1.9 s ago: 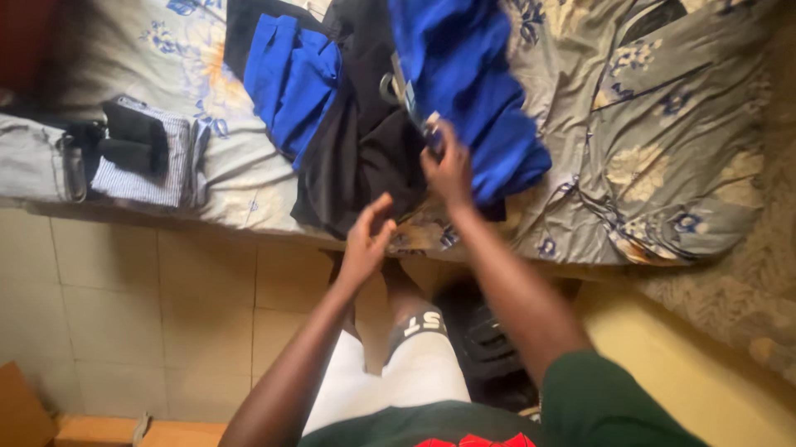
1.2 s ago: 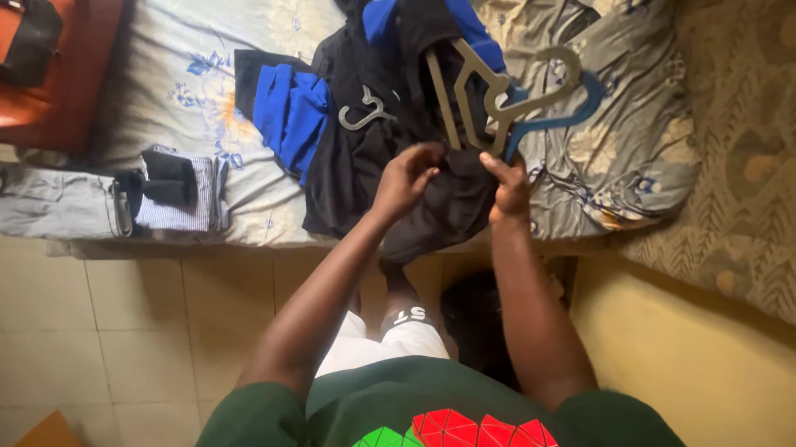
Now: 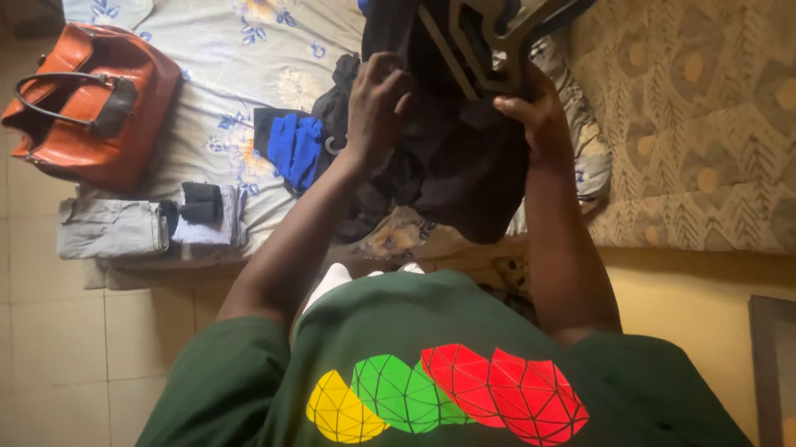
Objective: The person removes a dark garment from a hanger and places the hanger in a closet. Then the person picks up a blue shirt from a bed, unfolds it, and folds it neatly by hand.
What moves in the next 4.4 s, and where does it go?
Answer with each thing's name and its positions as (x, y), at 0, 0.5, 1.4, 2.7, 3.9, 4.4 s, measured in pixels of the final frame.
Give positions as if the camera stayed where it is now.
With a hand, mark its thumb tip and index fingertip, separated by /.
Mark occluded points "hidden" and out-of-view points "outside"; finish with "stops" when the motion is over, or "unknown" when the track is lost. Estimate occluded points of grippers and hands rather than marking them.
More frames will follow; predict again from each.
black garment: (454, 155) (442, 164) (374, 211) (413, 196) (370, 193) (386, 199)
blue shirt: (417, 8) (399, 6) (365, 50) (372, 49) (329, 91) (330, 95)
grey-brown plastic hanger: (495, 43) (449, 55) (405, 102) (424, 85) (372, 123) (377, 123)
blue plastic hanger: (541, 27) (488, 38) (413, 97) (433, 79) (391, 107) (398, 109)
left hand: (410, 98)/(408, 85) (392, 113)/(382, 97) (374, 130)/(378, 121) (409, 114)/(408, 107) (296, 106)/(276, 65) (306, 103)/(306, 106)
right hand: (502, 105)/(501, 60) (465, 117)/(458, 78) (384, 148)/(399, 135) (418, 124)/(418, 113) (393, 154)/(391, 138) (409, 155)/(410, 140)

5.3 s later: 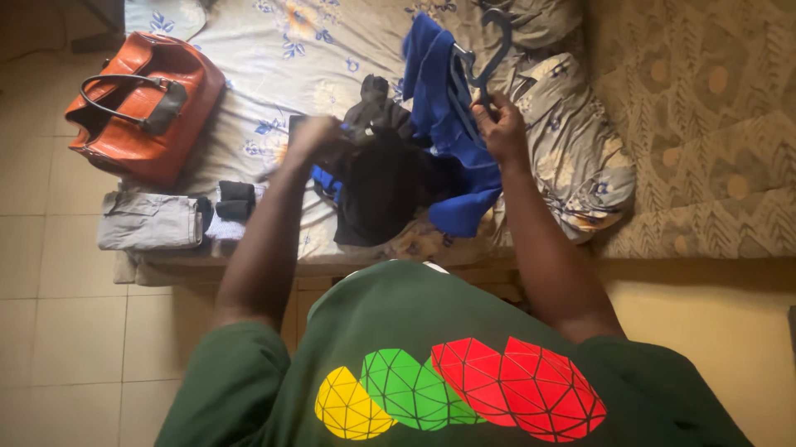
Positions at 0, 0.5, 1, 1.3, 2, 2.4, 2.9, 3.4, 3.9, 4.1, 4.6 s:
blue shirt: (450, 130) (454, 136) (436, 128) (433, 124) (478, 138) (455, 139) (423, 157) (415, 165) (439, 195) (442, 185) (442, 178)
grey-brown plastic hanger: (354, 139) (388, 112) (327, 87) (340, 76) (434, 76) (424, 85) (396, 89) (354, 108) (341, 92) (336, 88) (357, 90)
blue plastic hanger: (479, 81) (474, 89) (460, 79) (460, 73) (527, 62) (471, 89) (433, 91) (418, 122) (428, 168) (447, 172) (459, 164)
left hand: (349, 147)/(333, 144) (366, 124)/(372, 124) (308, 94)/(329, 108) (356, 96)/(360, 91) (443, 103)/(438, 98) (439, 104)/(432, 101) (417, 115)/(396, 98) (378, 129)/(363, 110) (346, 110)/(331, 85) (347, 105)/(331, 81) (369, 111)/(357, 93)
right hand: (473, 107)/(474, 107) (452, 121)/(471, 114) (460, 107)/(457, 106) (463, 99)/(458, 102) (512, 94)/(515, 92) (454, 114)/(460, 106) (425, 122)/(427, 116) (412, 150)/(413, 146) (452, 191)/(453, 183) (469, 191)/(471, 191) (493, 185)/(480, 172)

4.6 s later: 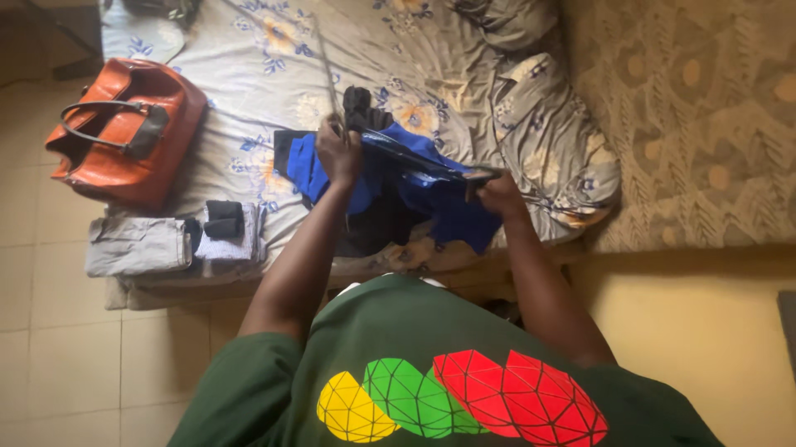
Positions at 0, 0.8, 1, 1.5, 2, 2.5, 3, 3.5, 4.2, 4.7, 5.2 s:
blue shirt: (429, 184) (397, 170) stops
grey-brown plastic hanger: (333, 106) (360, 94) (366, 109) (291, 232) (66, 376) outside outside outside outside outside outside
blue plastic hanger: (442, 171) (499, 90) (488, 86) (353, 129) (88, 351) outside outside outside outside outside outside
left hand: (347, 125)/(334, 108) (381, 111)/(368, 97) (369, 118)/(370, 114) (274, 237)/(264, 244) (67, 382)/(31, 377) outside outside outside outside outside outside
right hand: (477, 190)/(463, 178) (500, 124)/(491, 112) (479, 117)/(469, 94) (362, 155)/(352, 145) (155, 359)/(121, 339) outside outside outside outside outside outside

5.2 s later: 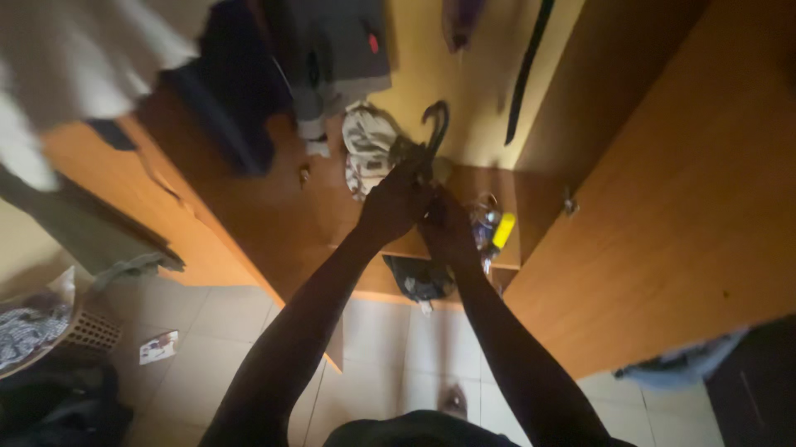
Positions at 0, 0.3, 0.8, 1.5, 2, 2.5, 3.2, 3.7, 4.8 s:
grey-brown plastic hanger: (428, 180) (459, 187) (517, 72) outside outside outside hidden hidden hidden
blue plastic hanger: (432, 178) (463, 185) (521, 70) outside outside outside hidden hidden hidden
left hand: (428, 189)/(419, 163) (466, 192)/(457, 163) (522, 76)/(520, 20) outside outside outside (454, 64)/(435, 35) (325, 298)/(291, 291) outside
right hand: (416, 214)/(420, 185) (459, 219)/(462, 181) (514, 103)/(523, 46) outside outside outside (441, 81)/(435, 49) (327, 293)/(306, 275) outside

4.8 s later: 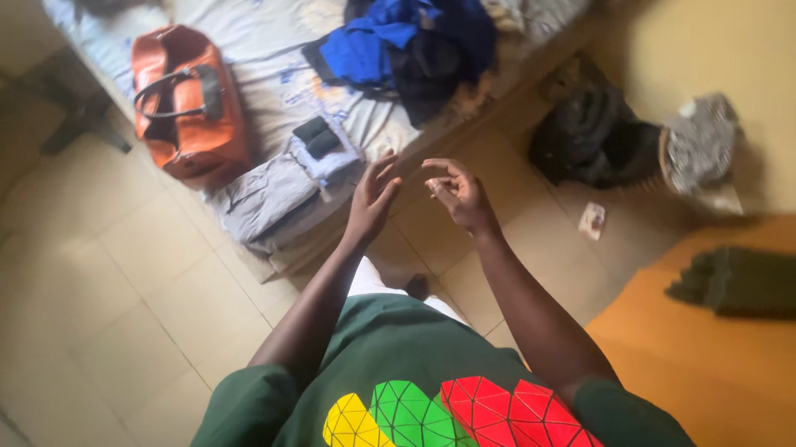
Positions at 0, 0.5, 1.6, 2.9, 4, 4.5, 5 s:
blue shirt: (435, 22) (435, 22) (435, 22) outside outside outside outside
left hand: (398, 183)/(395, 158) (320, 101)/(312, 84) outside outside outside outside outside
right hand: (434, 184)/(427, 165) (380, 94)/(372, 79) outside outside outside outside outside

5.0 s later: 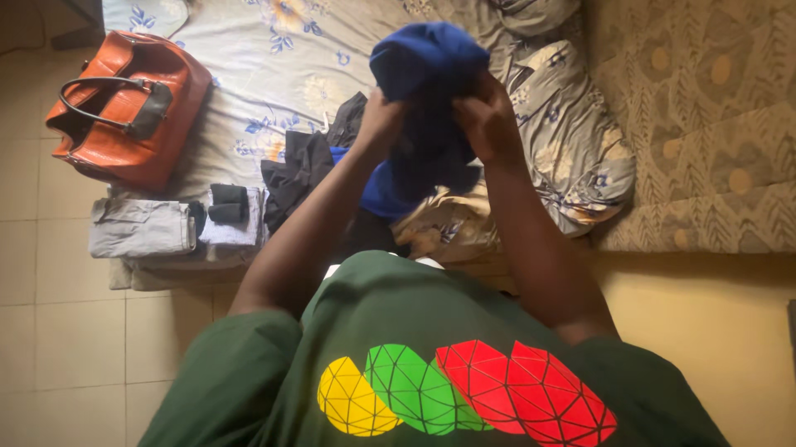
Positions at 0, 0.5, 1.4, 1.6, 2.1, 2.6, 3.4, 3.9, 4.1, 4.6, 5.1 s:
blue shirt: (423, 112) (394, 121) (378, 110) (352, 117) (429, 125) (382, 128) (388, 148) (407, 156) (386, 146) (366, 149) (369, 167)
left hand: (417, 95)/(419, 83) (373, 102)/(393, 94) (337, 102)/(369, 95) (312, 80)/(338, 73) (389, 118)/(417, 126) (309, 124)/(320, 128) (361, 110)/(370, 99) (364, 105)/(391, 101) (332, 94)/(359, 85) (380, 129)/(372, 99) (360, 67)/(358, 74)
right hand: (455, 104)/(452, 74) (401, 121)/(390, 114) (448, 73)/(444, 66) (426, 151)/(419, 148) (375, 143)/(368, 138) (476, 67)/(470, 53) (402, 108)/(395, 83) (390, 170)/(387, 163) (386, 149)/(386, 144) (494, 52)/(501, 58) (399, 148)/(403, 104)

